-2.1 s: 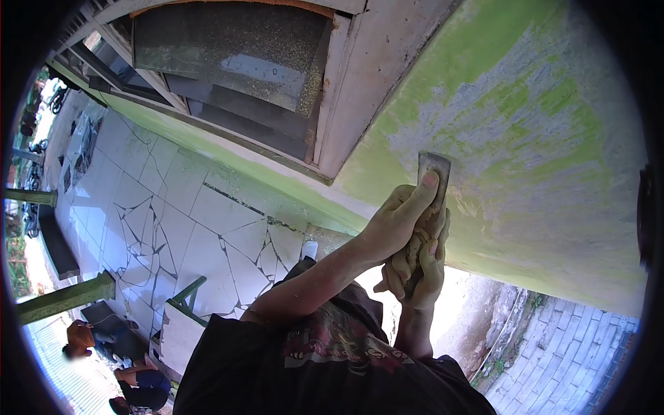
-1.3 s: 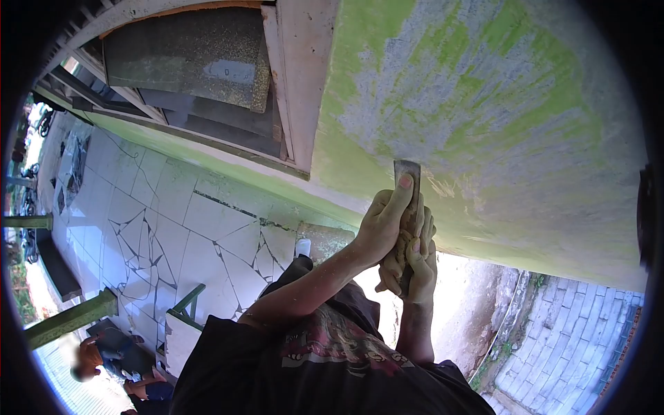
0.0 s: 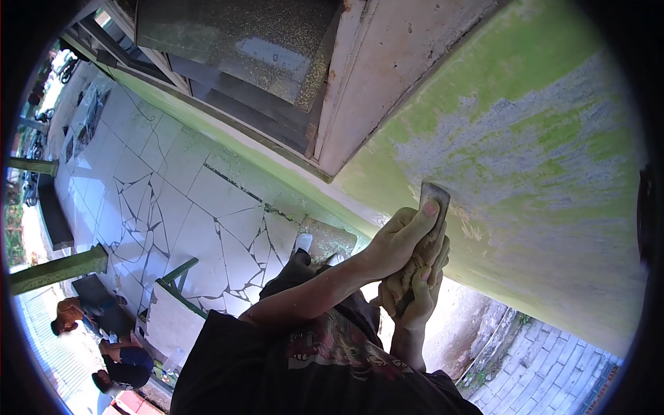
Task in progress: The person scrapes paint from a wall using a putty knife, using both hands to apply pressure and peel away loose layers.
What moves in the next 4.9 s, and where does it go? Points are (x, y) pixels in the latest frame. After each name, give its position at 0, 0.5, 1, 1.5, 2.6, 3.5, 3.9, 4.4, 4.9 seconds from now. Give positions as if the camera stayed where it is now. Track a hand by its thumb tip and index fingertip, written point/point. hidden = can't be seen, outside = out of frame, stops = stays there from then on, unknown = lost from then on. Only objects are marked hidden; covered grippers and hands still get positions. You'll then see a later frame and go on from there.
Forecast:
metal putty knife with rag-wrapped handle: (425, 245) (430, 256) (430, 255) (426, 250) (419, 252) (413, 247) (415, 247) (415, 246) (408, 236)
left hand: (433, 198)/(428, 253) (444, 213)/(437, 270) (443, 208)/(432, 269) (436, 207)/(428, 261) (422, 208)/(425, 256) (415, 201)/(422, 246) (414, 198)/(420, 245) (412, 199)/(421, 243) (402, 191)/(414, 238)
right hand: (427, 266)/(413, 251) (439, 276)/(411, 267) (430, 275)/(410, 261) (425, 273)/(411, 259) (428, 267)/(408, 252) (409, 269)/(403, 268) (411, 259)/(400, 261) (413, 264)/(404, 267) (406, 261)/(401, 265)

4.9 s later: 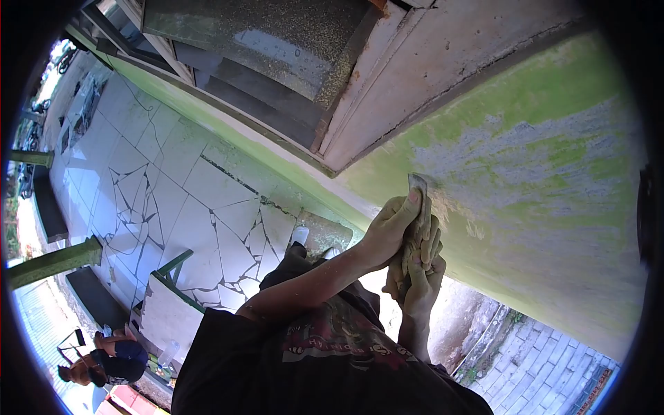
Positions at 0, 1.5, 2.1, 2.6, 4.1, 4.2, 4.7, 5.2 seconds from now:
metal putty knife with rag-wrapped handle: (416, 233) (391, 227) (381, 223) (370, 199) (439, 225) (449, 220) (452, 214) (472, 227)
left hand: (414, 191)/(424, 236) (394, 176)/(400, 220) (389, 169)/(392, 211) (377, 141)/(385, 192) (487, 170)/(483, 208) (502, 155)/(494, 197) (502, 157)/(488, 200) (530, 167)/(513, 206)
right hand: (412, 257)/(407, 261) (394, 237)/(377, 241) (389, 232)/(367, 233) (387, 210)/(362, 216) (443, 249)/(430, 187) (450, 250)/(447, 179) (454, 248)/(447, 180) (466, 260)/(461, 195)

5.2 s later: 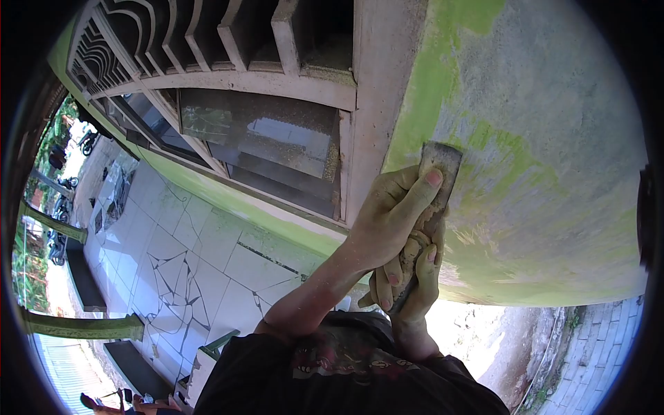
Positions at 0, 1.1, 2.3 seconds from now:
left hand: (432, 169)/(442, 197) (432, 156)/(440, 194) (423, 184)/(432, 208)
right hand: (434, 246)/(423, 208) (438, 241)/(411, 214) (434, 245)/(407, 227)

